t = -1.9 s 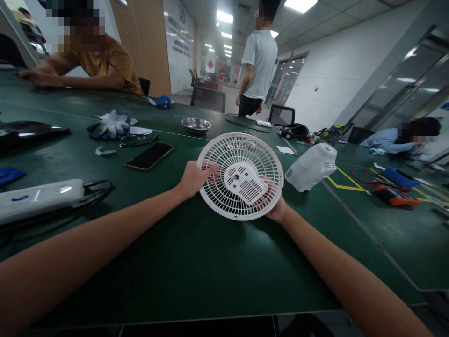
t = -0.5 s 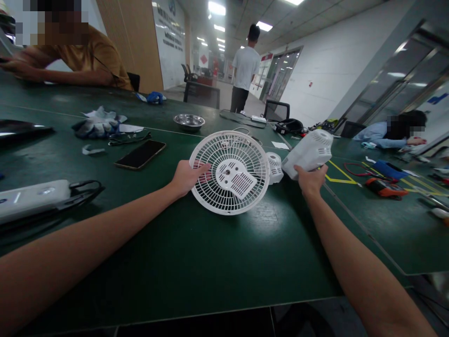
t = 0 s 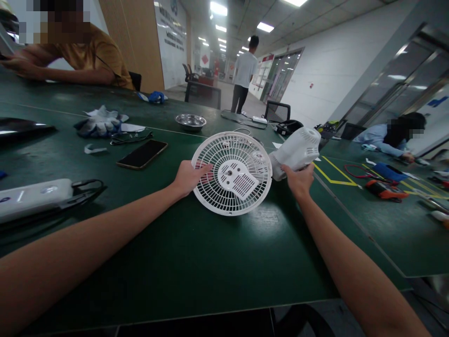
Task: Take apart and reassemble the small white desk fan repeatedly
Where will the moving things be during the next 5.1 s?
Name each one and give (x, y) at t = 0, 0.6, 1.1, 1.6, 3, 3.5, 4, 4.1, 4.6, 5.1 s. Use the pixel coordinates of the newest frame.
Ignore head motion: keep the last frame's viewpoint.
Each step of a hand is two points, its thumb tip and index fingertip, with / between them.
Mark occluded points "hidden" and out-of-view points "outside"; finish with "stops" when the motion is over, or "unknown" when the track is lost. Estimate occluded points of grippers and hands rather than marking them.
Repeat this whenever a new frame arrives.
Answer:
white round fan grille with motor: (232, 173) (232, 174) (232, 173) (231, 174) (231, 173) (233, 173) (230, 166) (232, 169) (225, 186) (222, 188)
small white vented dome motor cover: (276, 169) (276, 169) (276, 169) (276, 169) hidden (268, 157) (265, 159) (264, 159) (259, 162) (259, 162)
large white plastic fan housing: (297, 152) (284, 152) (273, 140) (319, 146) (313, 158) (308, 164) stops
left hand: (212, 166)/(211, 165) (212, 166)/(211, 166) (213, 166)/(211, 166) (213, 166)/(211, 166) (212, 166)/(211, 166) (213, 164)/(211, 166) (205, 156)/(203, 157) (206, 156)/(202, 157) (198, 155)/(208, 165) (208, 165)/(209, 168)
right hand: (282, 165)/(301, 162) (276, 166)/(289, 164) (264, 160)/(275, 159) (304, 160)/(317, 162) (316, 157)/(335, 153) (266, 167)/(276, 161) (261, 169)/(247, 167) (255, 174)/(240, 173) (245, 185)/(251, 167) (256, 175)/(268, 154)

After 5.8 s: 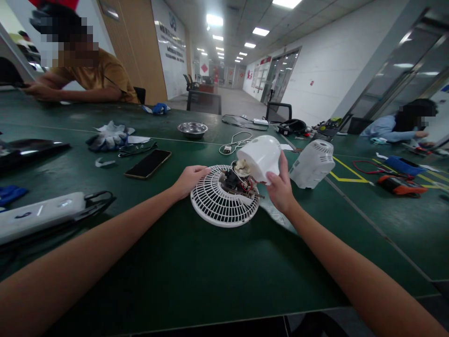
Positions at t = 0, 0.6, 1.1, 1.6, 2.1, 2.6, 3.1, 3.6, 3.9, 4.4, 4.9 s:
white round fan grille with motor: (225, 194) (224, 206) (222, 218) (222, 218) (230, 207) (232, 207) (232, 207) (233, 203) (233, 197) (243, 169) (237, 184)
small white vented dome motor cover: (260, 157) (240, 179) (241, 184) (240, 184) (241, 184) (237, 186) (238, 186) (242, 183) (245, 172) (257, 169) (272, 167)
left hand: (211, 170)/(212, 171) (228, 190)/(229, 171) (229, 203)/(232, 183) (230, 206)/(237, 181) (229, 199)/(235, 157) (228, 212)/(241, 162) (230, 208)/(237, 166) (238, 205)/(238, 163) (227, 180)/(225, 159) (209, 160)/(213, 160) (217, 172)/(216, 173)
right hand: (267, 172)/(273, 151) (245, 198)/(251, 160) (247, 201)/(246, 164) (242, 205)/(246, 164) (245, 207)/(250, 164) (245, 211)/(244, 170) (246, 208)/(243, 169) (240, 206)/(246, 163) (246, 196)/(257, 157) (264, 173)/(255, 168) (270, 173)/(277, 160)

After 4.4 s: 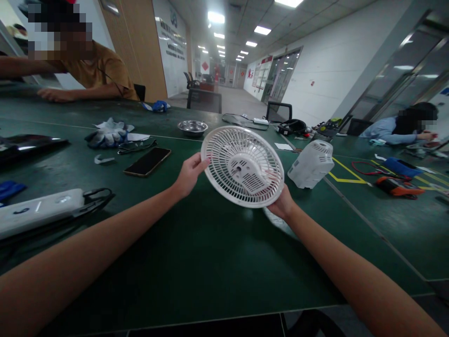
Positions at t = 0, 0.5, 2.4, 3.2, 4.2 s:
white round fan grille with motor: (242, 168) (236, 183) (229, 178) stops
small white vented dome motor cover: (256, 168) (272, 166) hidden hidden hidden
left hand: (208, 159)/(213, 159) (217, 171)/(215, 172) (211, 170)/(210, 170) stops
right hand: (263, 172)/(255, 167) (269, 173)/(277, 159) (312, 161)/(328, 157) (315, 159)/(331, 153) (316, 158)/(329, 157)

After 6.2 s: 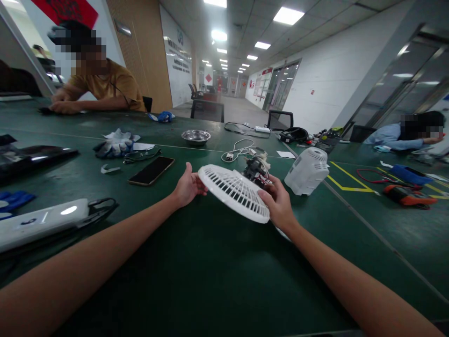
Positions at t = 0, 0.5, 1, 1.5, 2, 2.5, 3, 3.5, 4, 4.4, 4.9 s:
white round fan grille with motor: (236, 191) (227, 202) (227, 202) (228, 209) (230, 218) (229, 226) (229, 226) (228, 229) (228, 227) (228, 227) (239, 213)
small white vented dome motor cover: hidden (260, 175) (266, 172) (243, 180) (244, 191) (248, 195) (248, 194) (247, 197) (247, 194) (246, 195) (252, 188)
left hand: (194, 160)/(211, 180) (214, 178)/(216, 181) (213, 177)/(214, 174) (224, 202)/(227, 175) (227, 212)/(236, 180) (235, 211)/(237, 192) (235, 212)/(237, 190) (234, 214)/(238, 191) (235, 214)/(238, 190) (236, 212)/(240, 189) (241, 197)/(242, 177)
right hand: (257, 191)/(261, 176) (259, 189)/(267, 169) (278, 174)/(271, 174) (249, 200)/(259, 170) (251, 212)/(254, 174) (250, 212)/(251, 179) (251, 211)/(258, 170) (250, 214)/(256, 171) (249, 215)/(257, 168) (248, 215)/(254, 169) (250, 207)/(263, 171)

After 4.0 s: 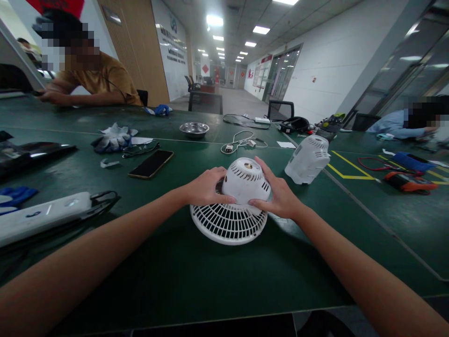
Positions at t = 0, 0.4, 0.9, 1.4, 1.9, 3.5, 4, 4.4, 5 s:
white round fan grille with motor: (229, 214) (228, 214) (239, 201) (245, 201) (246, 206) (247, 180) stops
small white vented dome motor cover: (246, 183) (245, 183) (252, 177) (252, 177) (252, 180) hidden (286, 168) (283, 171) (283, 171)
large white plastic fan housing: (307, 159) (307, 159) (307, 159) (307, 159) (307, 159) (307, 159) (307, 159) (308, 157) (295, 145)
left hand: (235, 202)/(237, 179) (235, 200)/(239, 178) (240, 186)/(242, 166) (247, 204)/(242, 154) (245, 204)/(245, 154) (229, 171)/(227, 172) stops
right hand: (249, 203)/(256, 155) (248, 202)/(253, 156) (250, 195)/(262, 159) (260, 201)/(266, 160) (261, 204)/(259, 169) unknown

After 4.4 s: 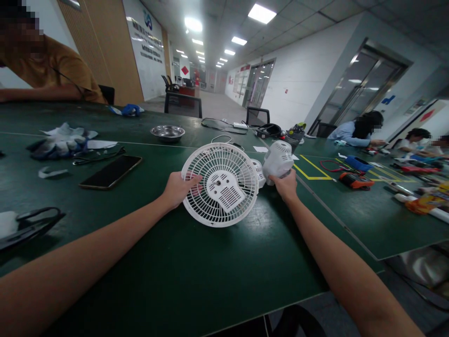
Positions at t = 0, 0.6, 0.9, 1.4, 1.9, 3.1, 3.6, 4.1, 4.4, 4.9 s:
white round fan grille with motor: (220, 184) (221, 185) (221, 186) (222, 185) (222, 185) (223, 185) (224, 181) (224, 191) (214, 194) (216, 197)
small white vented dome motor cover: (257, 174) (257, 174) (257, 174) (257, 174) (257, 174) (257, 174) (257, 174) (257, 174) (257, 174) (247, 169)
large white plastic fan housing: (278, 161) (264, 150) (275, 157) (283, 159) (284, 159) (283, 166) stops
right hand: (270, 175)/(286, 167) (256, 171)/(271, 161) (269, 169)/(286, 160) (283, 163)/(300, 156) (285, 162)/(302, 154) (244, 183)/(254, 175) (247, 180)/(234, 180) (247, 187)/(255, 168) (235, 195)/(242, 176) (246, 178)/(255, 164)

